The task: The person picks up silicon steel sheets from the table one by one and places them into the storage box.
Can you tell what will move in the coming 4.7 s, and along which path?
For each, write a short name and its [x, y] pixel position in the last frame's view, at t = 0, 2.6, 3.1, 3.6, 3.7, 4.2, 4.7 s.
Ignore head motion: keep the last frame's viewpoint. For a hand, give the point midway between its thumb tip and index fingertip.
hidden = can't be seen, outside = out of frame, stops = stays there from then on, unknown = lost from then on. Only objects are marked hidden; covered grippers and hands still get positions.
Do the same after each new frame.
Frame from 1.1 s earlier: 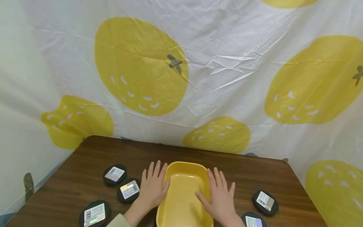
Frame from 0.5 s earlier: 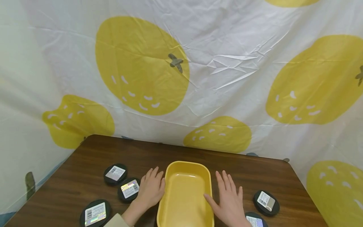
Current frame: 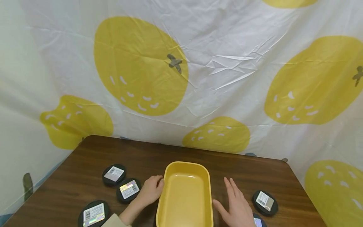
black round silicon steel sheet with label: [259, 222] hidden hidden [248, 219] [247, 218] [245, 209] [237, 197]

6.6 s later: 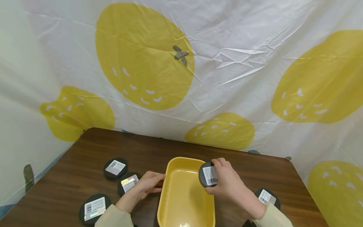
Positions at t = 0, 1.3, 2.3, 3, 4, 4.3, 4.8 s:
black round silicon steel sheet with label: [209, 175] [194, 199] [193, 207] [192, 212] [191, 215] stops
right hand: [204, 170] [191, 194] [191, 204] [190, 208] [189, 211] stops

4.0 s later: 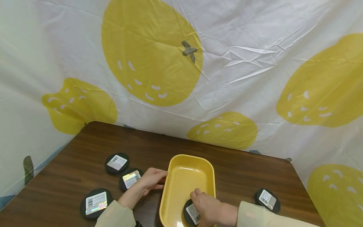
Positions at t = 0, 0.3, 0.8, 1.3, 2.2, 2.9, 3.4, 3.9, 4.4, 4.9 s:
right hand: [190, 209] [191, 208] [188, 208] [186, 208] [190, 200] [202, 188] [211, 184] [222, 184] [234, 190] [244, 198]

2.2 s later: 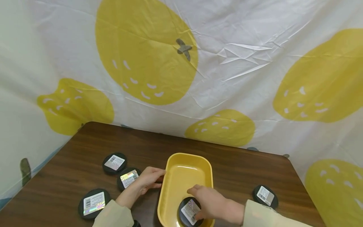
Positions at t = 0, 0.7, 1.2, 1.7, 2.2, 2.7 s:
right hand: [188, 198] [200, 186] [209, 181] [220, 182] [232, 188] [242, 196]

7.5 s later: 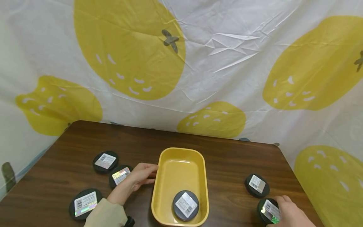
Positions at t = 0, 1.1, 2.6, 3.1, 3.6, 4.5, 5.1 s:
black round silicon steel sheet with label: [270, 211] [253, 198] [234, 186] [228, 184] [219, 179] [203, 182] [195, 185]
right hand: [260, 206] [245, 193] [228, 182] [222, 179] [214, 175] [199, 178] [192, 181]

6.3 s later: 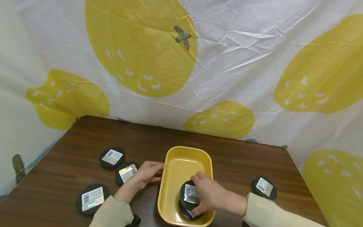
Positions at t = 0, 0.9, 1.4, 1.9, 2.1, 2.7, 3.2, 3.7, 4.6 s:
right hand: [189, 189] [188, 192] [188, 193] [188, 194] [188, 194] [189, 197] [189, 197] [189, 193] [200, 181]

